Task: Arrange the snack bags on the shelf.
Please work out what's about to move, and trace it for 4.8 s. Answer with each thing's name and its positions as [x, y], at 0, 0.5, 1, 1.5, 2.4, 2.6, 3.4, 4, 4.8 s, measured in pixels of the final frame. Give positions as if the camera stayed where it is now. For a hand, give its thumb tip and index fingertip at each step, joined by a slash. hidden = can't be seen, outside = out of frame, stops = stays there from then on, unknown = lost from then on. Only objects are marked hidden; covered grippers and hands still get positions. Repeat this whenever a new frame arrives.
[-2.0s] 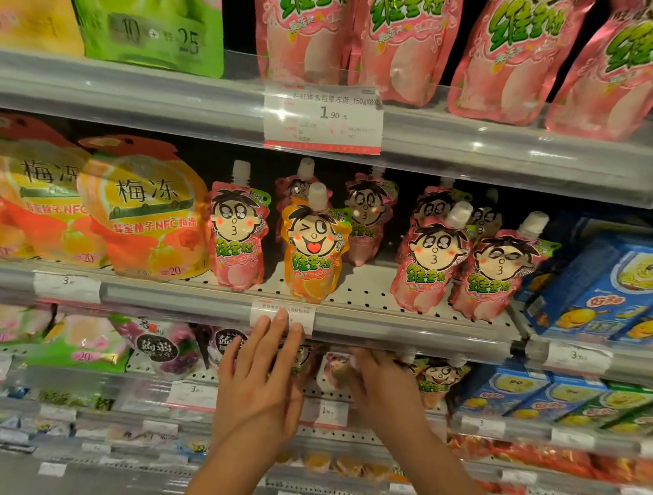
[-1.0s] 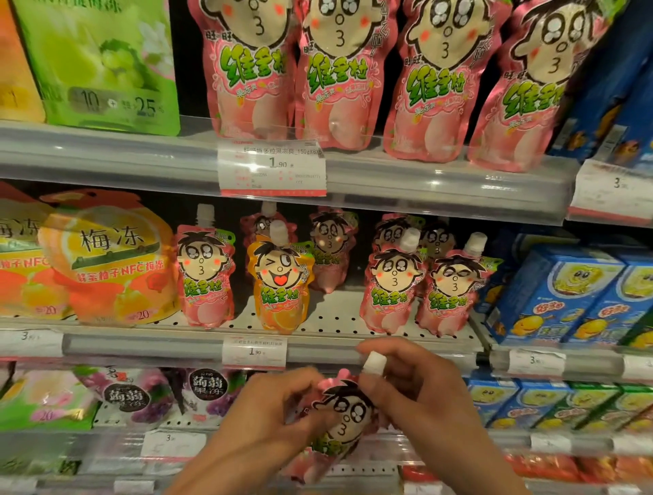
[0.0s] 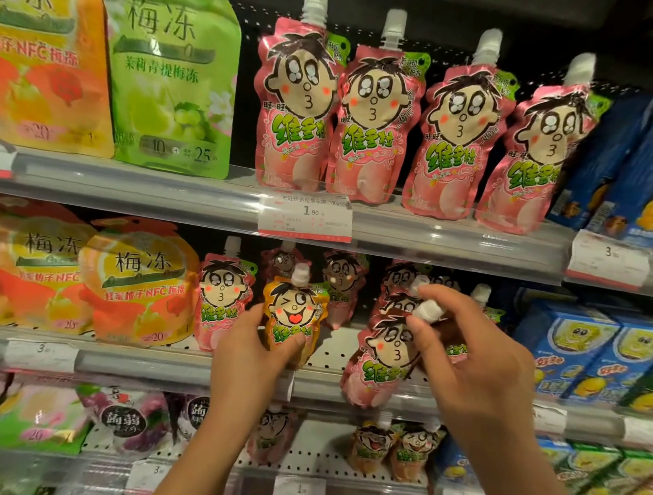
pink jelly drink pouch: [383, 357] [342, 326] [339, 323] [341, 317] stops
orange jelly drink pouch: [294, 318] [247, 339] [277, 368] [321, 429] [314, 449] [307, 441] [318, 439] stops
pink jelly drink pouch: [271, 434] [271, 434] [271, 434] [271, 434] [271, 434] [271, 434] [271, 434] [279, 434] [272, 454]
left hand: [304, 334]/[281, 316] [268, 353]/[243, 361] [286, 389]/[278, 367] [325, 462]/[315, 418] [257, 452]/[260, 392] [254, 449]/[261, 390] [249, 466]/[251, 418] [266, 426]/[270, 418] [265, 432]/[268, 429]
right hand: [415, 320]/[417, 288] [360, 297]/[364, 274] [355, 304]/[369, 266] [348, 425]/[349, 430] [338, 438]/[333, 431] [331, 430]/[327, 428] [336, 432]/[340, 421] [334, 451]/[333, 416] [287, 447]/[291, 400]

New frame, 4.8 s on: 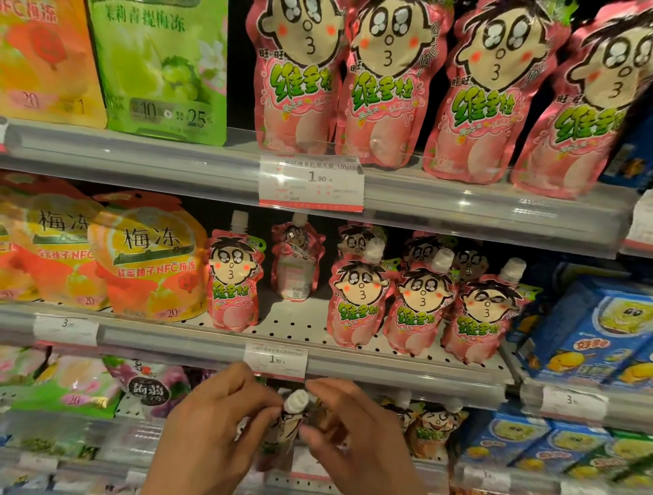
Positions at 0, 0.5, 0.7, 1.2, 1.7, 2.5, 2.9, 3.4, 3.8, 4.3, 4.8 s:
pink jelly drink pouch: [283, 433] [329, 372] [330, 324] [293, 297] [303, 294] stops
left hand: [276, 410]/[279, 407] [277, 367]/[278, 333] [275, 388]/[280, 349] [269, 389]/[277, 357] [269, 390]/[278, 361] [437, 299]/[431, 249] [456, 269]/[449, 252] [450, 277]/[443, 237] [317, 280]/[319, 248] [292, 255]/[282, 243] [256, 258]/[259, 225]
right hand: [300, 425]/[303, 379] [365, 349]/[361, 349] [363, 310]/[362, 320] [304, 270]/[306, 269] [328, 298]/[326, 260] [508, 296]/[525, 268] [514, 291]/[517, 280] [517, 286]/[524, 264] [447, 298]/[443, 272] [376, 259]/[386, 247] [384, 265]/[398, 242]

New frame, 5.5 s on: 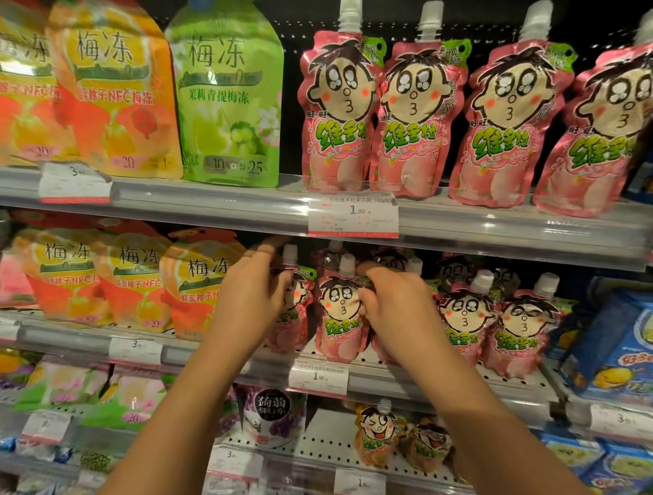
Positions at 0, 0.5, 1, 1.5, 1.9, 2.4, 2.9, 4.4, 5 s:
orange jelly drink pouch: [377, 435] [377, 435] [377, 435] [380, 440] [351, 422] [346, 416] [350, 422] [342, 418] [342, 418]
orange jelly drink pouch: [428, 444] [428, 444] [428, 444] [429, 445] [426, 446] [420, 439] [394, 426] [406, 432] [407, 432]
orange jelly drink pouch: [486, 453] [486, 453] [486, 453] [486, 453] [486, 453] [486, 453] [486, 453] [477, 455] [443, 438]
left hand: [289, 269]/[277, 260] [297, 279]/[286, 242] [344, 442]/[357, 433] [378, 426]/[379, 414] [339, 406]/[338, 415] [328, 399]/[328, 402] [331, 408]/[334, 410] [403, 410]/[399, 409] [406, 412]/[402, 410]
right hand: [363, 284]/[367, 284] [382, 306]/[379, 272] [453, 460]/[446, 432] [444, 438]/[448, 407] [442, 435]/[447, 419] [443, 425]/[442, 421] [416, 408]/[414, 412] [487, 449]/[490, 439] [453, 416]/[455, 409]

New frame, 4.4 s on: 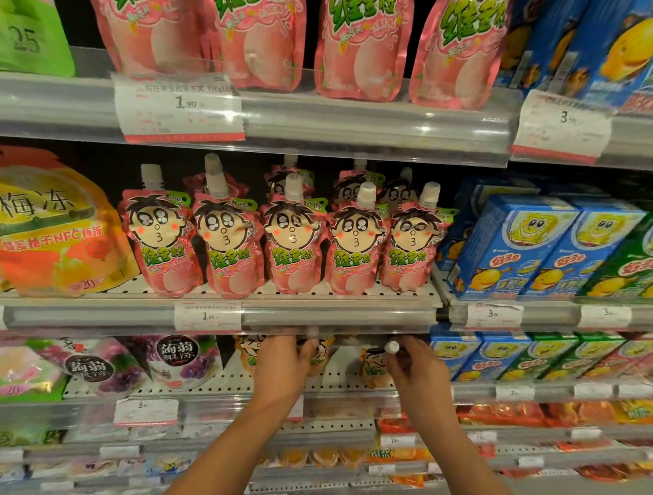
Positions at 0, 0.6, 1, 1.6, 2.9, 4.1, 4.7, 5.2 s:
orange jelly drink pouch: [316, 354] [315, 354] [311, 354] [255, 355] hidden hidden hidden hidden
orange jelly drink pouch: [377, 363] [349, 354] [307, 355] [307, 355] [307, 355] hidden hidden hidden
left hand: [311, 336]/[308, 335] [314, 336]/[310, 336] [309, 341]/[301, 349] [237, 368]/[242, 339] [90, 392]/[51, 323] outside outside outside
right hand: [387, 356]/[390, 347] [359, 333]/[362, 327] [371, 357]/[377, 335] [339, 367]/[328, 337] [140, 422]/[168, 353] outside/[32, 327] outside outside

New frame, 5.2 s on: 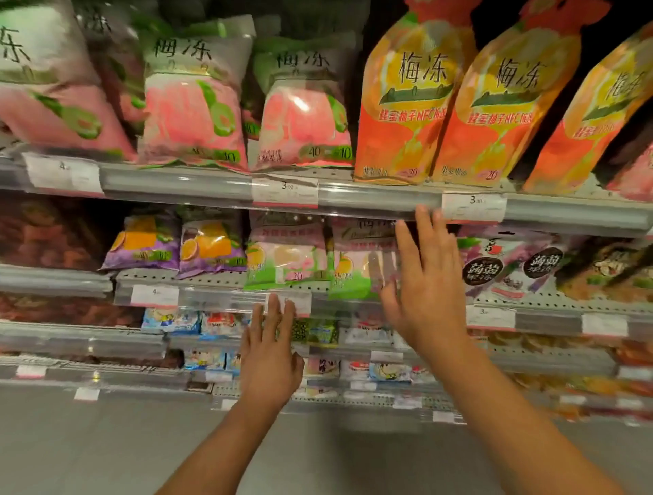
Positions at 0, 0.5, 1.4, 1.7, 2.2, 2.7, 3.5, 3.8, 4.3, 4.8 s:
White Rabbit candy bag: hidden hidden [220, 327] [220, 327] [222, 308] [243, 328] [373, 407] [399, 433] [361, 422] [337, 417]
left hand: [297, 359]/[286, 305] [303, 355]/[291, 312] [291, 387]/[281, 355] [287, 384]/[282, 354] [236, 320]/[202, 313] [259, 339]/[232, 328] [374, 421]/[373, 398] [394, 442]/[393, 422] [359, 430]/[359, 422] [335, 421]/[337, 413]
right hand: [395, 275]/[409, 222] [355, 344]/[366, 309] [345, 400]/[351, 366] [339, 402]/[349, 365] [339, 407]/[346, 372] [342, 408]/[348, 372] [382, 404]/[382, 394] [406, 432]/[408, 421] [379, 415]/[381, 404] [393, 376]/[403, 371]

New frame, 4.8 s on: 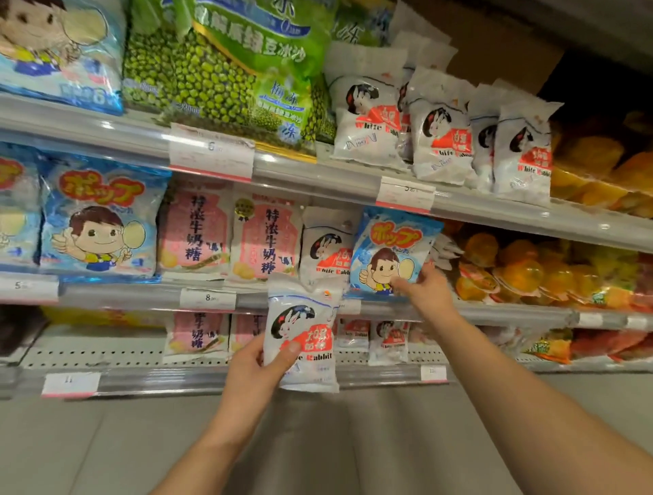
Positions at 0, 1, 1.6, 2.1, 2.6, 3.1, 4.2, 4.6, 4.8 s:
White Rabbit candy bag: [303, 334] [331, 373] [310, 355] [411, 279] [375, 259] [375, 261] [372, 256] stops
blue lollipop candy bag: [393, 255] [323, 321] [293, 305] [251, 313] [259, 322] [268, 320] [267, 322] [260, 319] [268, 321]
left hand: [299, 345]/[301, 334] [320, 379]/[320, 366] [299, 373]/[298, 353] [241, 336]/[255, 331] [252, 345]/[263, 337] [262, 343]/[269, 338] [262, 348]/[271, 344] [258, 344]/[267, 340] [267, 345]/[275, 343]
right hand: [389, 281]/[403, 274] [347, 379]/[340, 354] [310, 374]/[314, 360] [412, 294]/[416, 295] [395, 264]/[398, 263] [407, 263]/[406, 264] [432, 236]/[427, 241] [420, 252]/[430, 257] [416, 267]/[436, 262]

